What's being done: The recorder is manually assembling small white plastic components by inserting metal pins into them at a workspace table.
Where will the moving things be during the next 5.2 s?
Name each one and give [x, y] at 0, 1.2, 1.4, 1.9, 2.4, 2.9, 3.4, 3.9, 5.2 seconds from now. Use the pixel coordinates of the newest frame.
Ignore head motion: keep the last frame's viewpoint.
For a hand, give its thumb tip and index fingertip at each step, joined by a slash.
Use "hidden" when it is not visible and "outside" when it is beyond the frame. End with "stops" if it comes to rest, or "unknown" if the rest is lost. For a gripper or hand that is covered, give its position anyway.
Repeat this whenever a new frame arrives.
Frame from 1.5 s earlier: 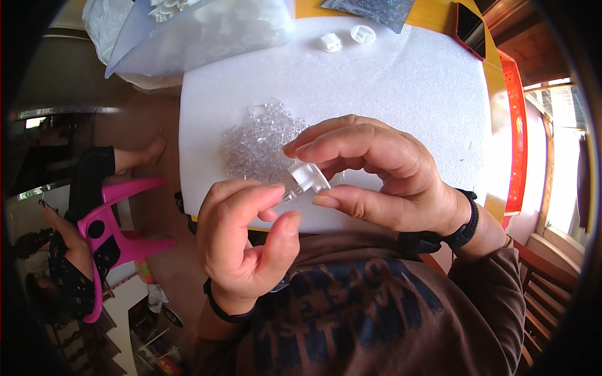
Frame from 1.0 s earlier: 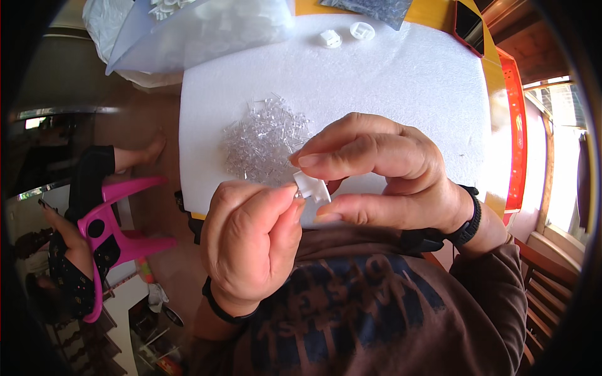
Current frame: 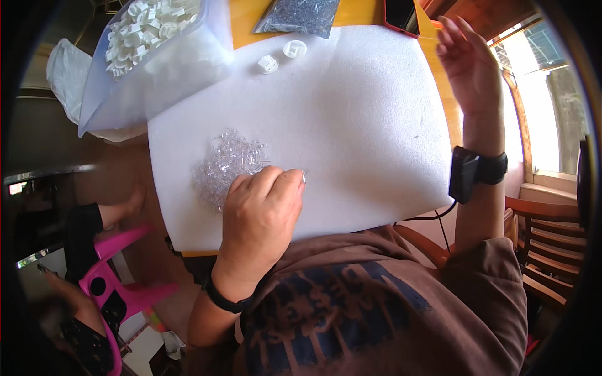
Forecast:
white plastic component: [268, 64] [312, 99] [323, 108] [275, 169] [278, 174] [280, 185] [283, 191] [281, 191] [271, 185]
two-legged metal pin: [305, 179] [274, 208] [274, 213] [258, 208] [269, 205] [274, 206] [284, 209] [282, 208] [272, 204]
left hand: [297, 189]/[300, 177] [264, 213]/[266, 203] [262, 220]/[264, 209] [244, 219]/[240, 208] [259, 214]/[252, 202] [268, 216]/[261, 200] [274, 219]/[268, 204] [273, 217]/[267, 201] [271, 211]/[264, 199]
right hand: [467, 34]/[449, 22] [325, 121]/[314, 110] [336, 119]/[324, 111] [286, 169]/[251, 158] [289, 170]/[256, 169] [287, 169]/[253, 181] [288, 171]/[258, 195] [287, 178]/[258, 196] [281, 180]/[259, 184]

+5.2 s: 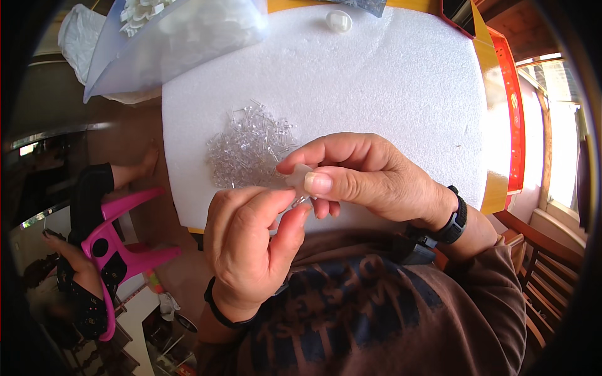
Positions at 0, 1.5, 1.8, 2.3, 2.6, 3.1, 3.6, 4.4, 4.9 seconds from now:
white plastic component: [300, 180] [299, 211] [358, 128] hidden hidden hidden hidden hidden hidden
white plastic component: [339, 21] [339, 21] [339, 21] [339, 21] [339, 21] [340, 19] [350, 129] [336, 148] [316, 191]
two-legged metal pin: [298, 201] hidden [338, 144] hidden hidden hidden hidden hidden hidden
two-legged metal pin: hidden hidden hidden hidden hidden [319, 191] [300, 213] [285, 224] [294, 221]
left hand: [293, 206]/[289, 194] [280, 220]/[275, 213] [288, 206]/[283, 180] [316, 187]/[312, 184] [322, 177]/[316, 179] [306, 195]/[304, 195] [285, 225]/[284, 215] [269, 230]/[260, 222] [281, 228]/[271, 218]
right hand: [315, 180]/[285, 175] [308, 247]/[286, 192] [364, 165]/[342, 96] [526, 56]/[508, 32] [347, 42]/[353, 16] [335, 25]/[342, 4] [361, 122]/[348, 111] [342, 172]/[325, 138] [331, 208]/[289, 166]

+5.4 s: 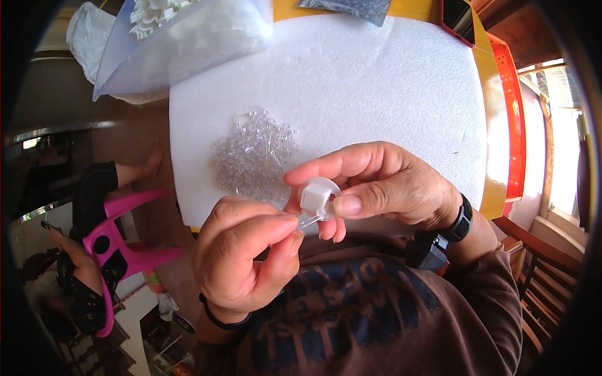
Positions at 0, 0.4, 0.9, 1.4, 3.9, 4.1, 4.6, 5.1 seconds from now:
left hand: [291, 226]/[290, 216] [293, 233]/[295, 223] [293, 227]/[298, 219] [302, 226]/[304, 217] [295, 181]/[304, 157] [292, 184]/[304, 161] [298, 181]/[311, 162] [303, 181]/[314, 164]
right hand: [337, 201]/[292, 176] [337, 202]/[291, 183] [337, 200]/[290, 189] [335, 194]/[296, 178] [451, 173]/[459, 148] [448, 180]/[453, 155] [454, 186]/[462, 169] [437, 190]/[444, 167]

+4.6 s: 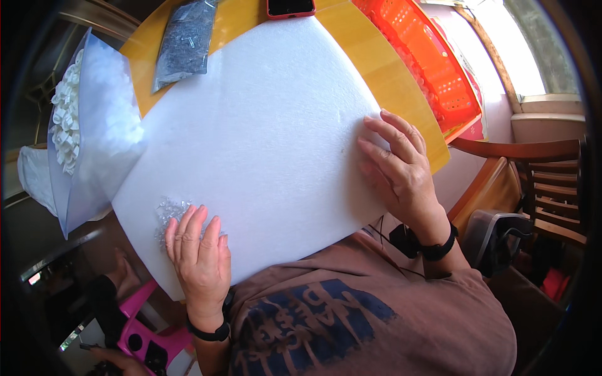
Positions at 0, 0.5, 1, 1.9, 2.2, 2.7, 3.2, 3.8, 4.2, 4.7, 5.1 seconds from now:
pile of metal pins: [179, 222] [179, 222] [179, 222] [179, 222] [179, 222] [179, 222] [193, 232] [191, 230] [184, 237] stops
left hand: [216, 239]/[215, 222] [220, 238]/[219, 221] [219, 238]/[219, 223] [220, 240]/[220, 225] [223, 246]/[221, 232] [178, 268]/[154, 253] [210, 251]/[179, 229] [194, 255]/[178, 235] [196, 260]/[177, 242] [233, 276]/[219, 257] [226, 274]/[211, 258]
right hand: [366, 167]/[364, 146] [349, 180]/[341, 157] [345, 164]/[348, 160] [417, 232]/[420, 227] [400, 236]/[408, 225] [194, 250]/[179, 191] [180, 219]/[157, 202] [168, 142]/[163, 146] [169, 144]/[165, 148] [163, 149]/[160, 153] [161, 160]/[160, 164]

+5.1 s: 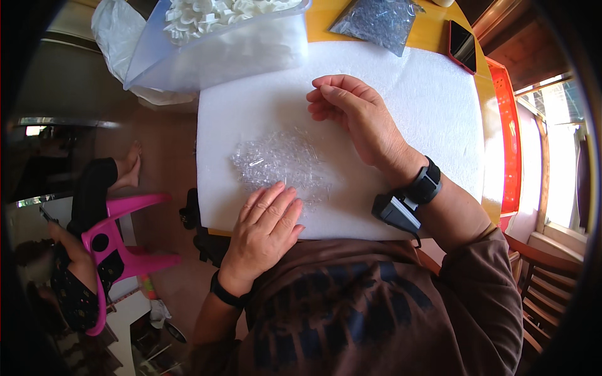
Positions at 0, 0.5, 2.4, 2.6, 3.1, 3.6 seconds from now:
pile of metal pins: [279, 167] [280, 174] [265, 180] stops
left hand: [293, 226]/[299, 203] [267, 213]/[264, 191] [241, 214]/[223, 187] [204, 210]/[194, 198] [203, 187]/[216, 180] [203, 156]/[215, 153]
right hand: [327, 86]/[315, 89] [313, 105]/[304, 106] [311, 106]/[302, 107] [313, 101]/[304, 102] [367, 223]/[376, 162] [408, 204]/[402, 160]

